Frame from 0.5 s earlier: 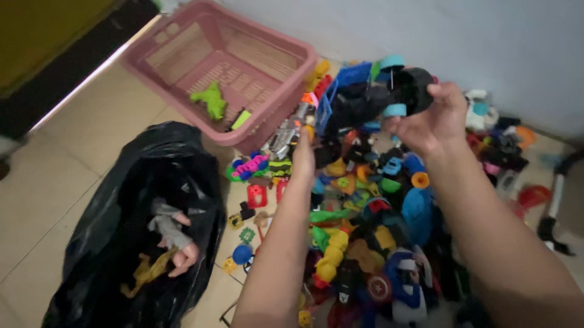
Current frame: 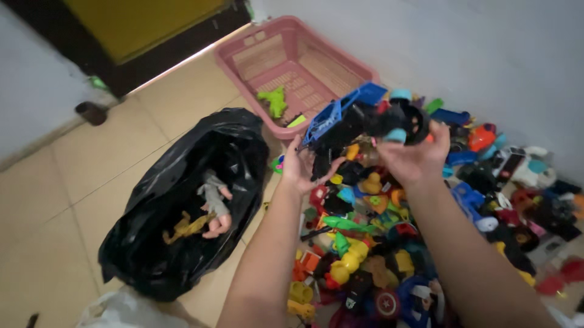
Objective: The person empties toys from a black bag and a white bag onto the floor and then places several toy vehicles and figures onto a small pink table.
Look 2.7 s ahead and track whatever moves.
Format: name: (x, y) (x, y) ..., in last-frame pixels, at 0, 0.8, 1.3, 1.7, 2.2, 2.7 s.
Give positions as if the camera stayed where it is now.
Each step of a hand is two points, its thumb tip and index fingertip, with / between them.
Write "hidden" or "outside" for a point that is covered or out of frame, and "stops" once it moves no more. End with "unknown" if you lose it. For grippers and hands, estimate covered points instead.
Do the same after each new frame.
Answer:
blue toy off-road car: (358, 120) (310, 165) (306, 157) (332, 140) (322, 97) (315, 112)
left hand: (296, 132)/(328, 137) (277, 137)/(264, 110) (279, 123)/(261, 113) (301, 109)/(299, 106) (296, 147)/(300, 135) (297, 147)/(303, 140)
right hand: (435, 122)/(414, 111) (360, 163)/(345, 163) (335, 168)/(342, 157) (357, 143)/(351, 140) (355, 90)/(359, 86) (338, 101)/(347, 91)

